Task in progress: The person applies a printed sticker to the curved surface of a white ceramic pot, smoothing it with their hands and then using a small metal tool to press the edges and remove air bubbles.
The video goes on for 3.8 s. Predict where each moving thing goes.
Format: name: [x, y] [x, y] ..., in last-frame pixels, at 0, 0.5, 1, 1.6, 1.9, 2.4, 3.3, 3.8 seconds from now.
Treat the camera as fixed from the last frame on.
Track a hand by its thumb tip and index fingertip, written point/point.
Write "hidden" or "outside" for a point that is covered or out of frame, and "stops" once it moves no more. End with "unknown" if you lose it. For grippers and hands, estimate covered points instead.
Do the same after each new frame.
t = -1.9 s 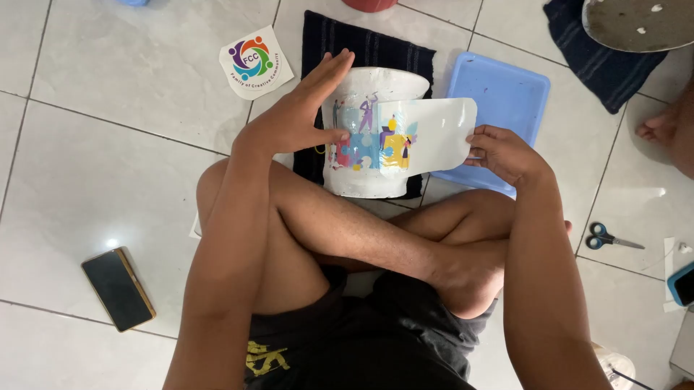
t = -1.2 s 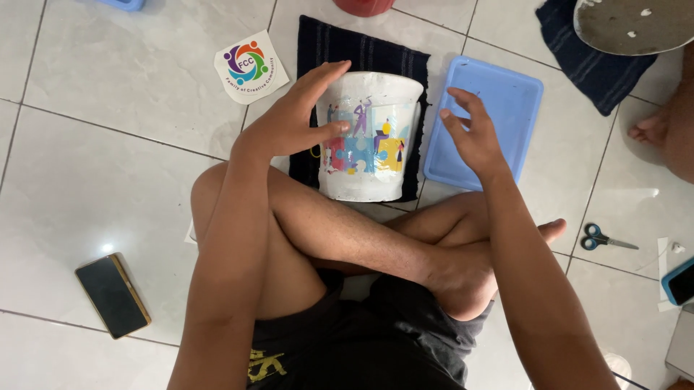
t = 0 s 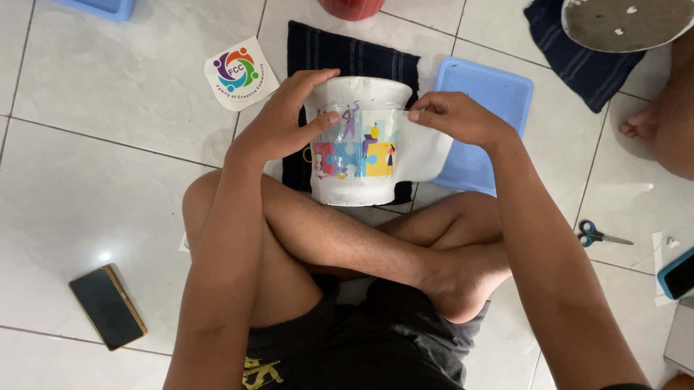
white sticker backing sheet: [415, 145] [410, 148] [405, 151] [405, 151] [403, 152] [394, 152] [400, 151] [407, 147]
left hand: [335, 114]/[337, 73] [335, 115]/[336, 73] [331, 156]/[330, 69] [330, 160]/[328, 66] [329, 160]/[329, 66] [327, 159]/[326, 65] [329, 160]/[321, 66] [328, 165]/[320, 65]
right hand: [410, 114]/[409, 119] [396, 130]/[420, 134] [401, 129]/[432, 135] [402, 127]/[431, 136] [399, 129]/[434, 136] [390, 128]/[419, 136] [398, 127]/[418, 139] [407, 123]/[437, 134]

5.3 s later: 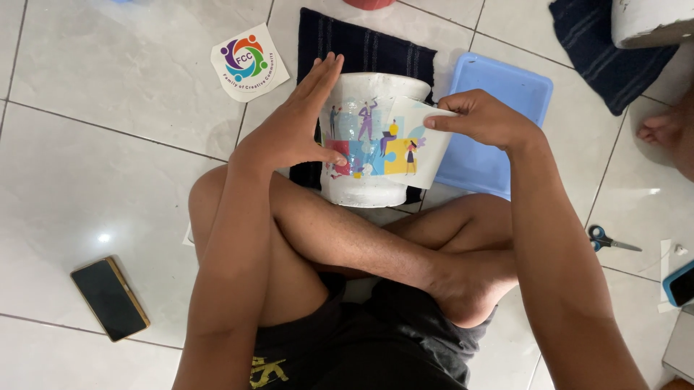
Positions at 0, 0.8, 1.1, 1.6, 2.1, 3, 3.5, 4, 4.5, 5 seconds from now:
white ceramic pot: [370, 140] [371, 138] [374, 138] [376, 137] [376, 136] [404, 147] [374, 137] [358, 153] [366, 148] [365, 151]
white sticker backing sheet: [425, 142] [423, 138] [422, 140] [431, 147] [440, 144] [598, 138] [502, 94] [233, 125] [249, 105] [249, 118]
colorful puzzle-print sticker: [374, 144] [372, 143] [373, 144] [371, 145] [369, 144] [410, 151] [375, 138] [343, 155] [364, 152] [364, 153]
left hand: [344, 165]/[341, 58] [344, 163]/[340, 56] [346, 162]/[343, 56] [348, 162]/[344, 56] [347, 160]/[343, 55] [378, 125]/[381, 75] [332, 101]/[317, 68] [187, 118]/[202, 105] [196, 98]/[227, 80] [211, 121]/[228, 96]
right hand: [425, 121]/[464, 125] [426, 123]/[434, 132] [427, 122]/[425, 128] [435, 126]/[439, 131] [460, 121]/[459, 126] [637, 150]/[633, 162] [544, 83]/[564, 79] [346, 137]/[361, 91] [356, 205]/[373, 157] [368, 202]/[394, 157]

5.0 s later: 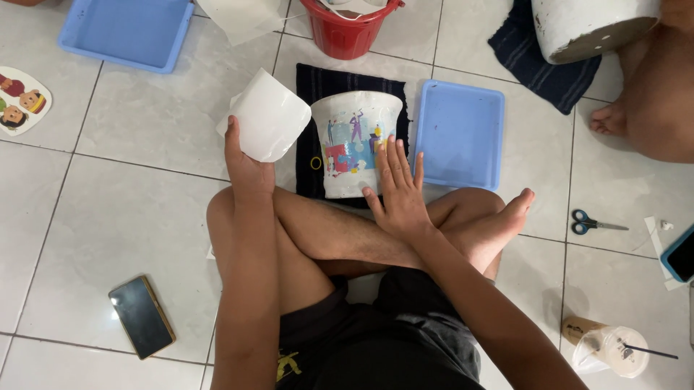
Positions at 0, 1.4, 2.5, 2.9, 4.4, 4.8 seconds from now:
left hand: [242, 114]/[252, 104] [223, 116]/[239, 100] [216, 119]/[238, 101] stops
right hand: [363, 187]/[378, 147] [355, 196]/[356, 161] [361, 192]/[364, 159] [359, 190]/[360, 156] [353, 187]/[356, 147] [352, 184]/[347, 147]

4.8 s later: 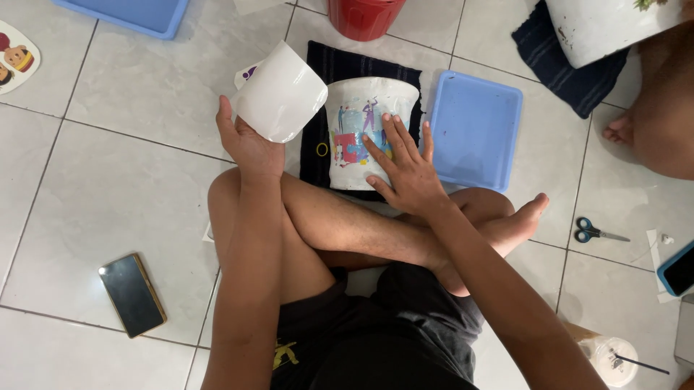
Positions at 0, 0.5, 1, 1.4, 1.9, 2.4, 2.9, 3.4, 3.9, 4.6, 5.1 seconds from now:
white sticker backing sheet: [281, 93] [279, 92] [278, 93] [277, 93] [276, 94] [277, 92] [281, 87] [279, 78] stops
left hand: [220, 97]/[248, 75] [218, 95]/[247, 74] [218, 99]/[246, 77] [219, 100]/[245, 79] [218, 100]/[247, 78] [219, 100]/[248, 77] [219, 95]/[247, 74] [218, 94]/[242, 69] [222, 93]/[245, 63] [219, 90]/[246, 64] [212, 89]/[254, 59]
right hand: [362, 177]/[360, 137] [363, 181]/[356, 144] [365, 187]/[356, 153] [363, 190]/[354, 157] [373, 184]/[364, 155] [367, 187]/[362, 153] [409, 155]/[413, 125] [406, 133]/[406, 102] [399, 133]/[398, 100] [394, 132]/[391, 99] [364, 103]/[413, 46]

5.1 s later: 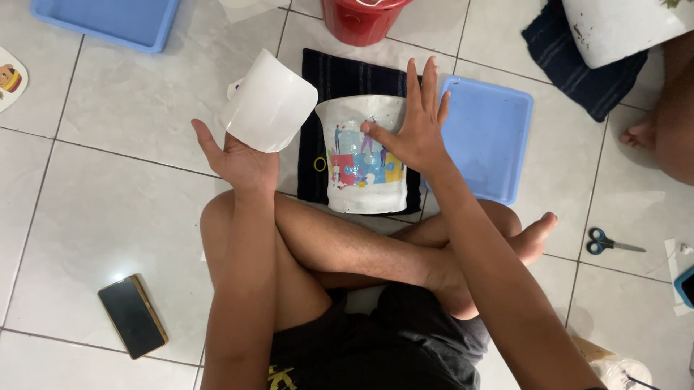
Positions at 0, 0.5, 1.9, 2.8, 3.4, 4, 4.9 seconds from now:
left hand: [196, 122]/[241, 86] [197, 120]/[240, 86] [206, 123]/[238, 91] [209, 120]/[241, 87] stops
right hand: [361, 123]/[412, 62] [371, 119]/[406, 67] [387, 118]/[406, 74] [381, 116]/[392, 104] [376, 119]/[386, 102] [380, 120]/[379, 93] [391, 123]/[393, 89]

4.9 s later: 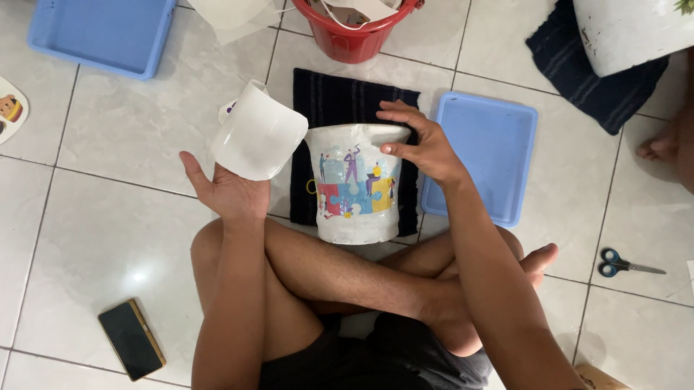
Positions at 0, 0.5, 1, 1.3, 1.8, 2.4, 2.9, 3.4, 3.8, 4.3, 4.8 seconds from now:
white sticker backing sheet: [259, 131] [259, 131] [257, 141] [253, 147] [246, 158] [246, 160] [245, 161] [247, 161] [244, 159] [241, 159] [238, 164]
left hand: [185, 155]/[218, 115] [183, 155]/[218, 116] [182, 166]/[215, 128] [179, 176]/[210, 130] [167, 188]/[198, 141] [165, 190]/[200, 142] [169, 191]/[200, 144] [168, 190]/[204, 144] [169, 187]/[202, 145] [166, 189]/[200, 147] [163, 192]/[198, 154]
right hand: [379, 151]/[381, 115] [377, 150]/[391, 96] [421, 128]/[429, 103] [373, 230]/[396, 183] [367, 243]/[390, 197] [364, 240]/[385, 193] [357, 242]/[376, 197] [350, 239]/[363, 195] [337, 250]/[354, 198] [348, 238]/[351, 199] [361, 231]/[362, 198]

